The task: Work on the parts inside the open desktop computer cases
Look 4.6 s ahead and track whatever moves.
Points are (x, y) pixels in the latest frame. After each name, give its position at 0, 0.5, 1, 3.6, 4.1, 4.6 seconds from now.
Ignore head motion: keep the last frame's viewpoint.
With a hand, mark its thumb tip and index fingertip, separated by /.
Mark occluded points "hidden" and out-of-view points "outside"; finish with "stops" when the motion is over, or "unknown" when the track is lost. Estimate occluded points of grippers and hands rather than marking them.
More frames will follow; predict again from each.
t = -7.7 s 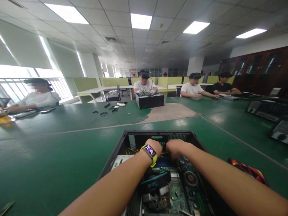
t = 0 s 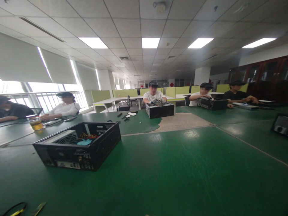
black computer case with teal fan: (79, 146) (79, 145) (96, 146) (195, 119) (204, 110) (204, 110)

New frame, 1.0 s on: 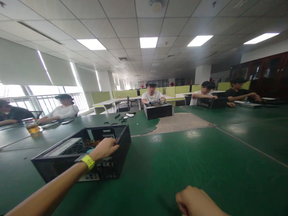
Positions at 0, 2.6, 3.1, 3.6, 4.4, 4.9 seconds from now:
black computer case with teal fan: (83, 153) (193, 120) (202, 110) stops
red flame-patterned graphics card: hidden hidden hidden (191, 209) (182, 212) (183, 211)
left hand: (122, 148)/(119, 150) (247, 145)/(235, 133) unknown

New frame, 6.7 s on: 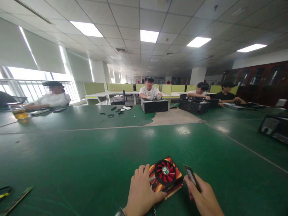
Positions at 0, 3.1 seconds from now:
green RAM stick: (192, 177) (186, 181)
left hand: (163, 196)/(150, 166) (161, 201)/(151, 174)
right hand: (185, 180)/(185, 188) (183, 186)/(184, 193)

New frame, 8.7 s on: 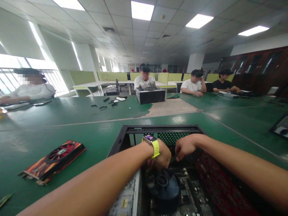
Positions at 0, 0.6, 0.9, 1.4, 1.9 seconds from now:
green RAM stick: (174, 159) (169, 149) (170, 138) hidden hidden
right hand: (179, 163)/(179, 160) (177, 165)/(168, 158) (167, 158)/(164, 154) (184, 171)/(180, 166) (177, 176)/(174, 167)

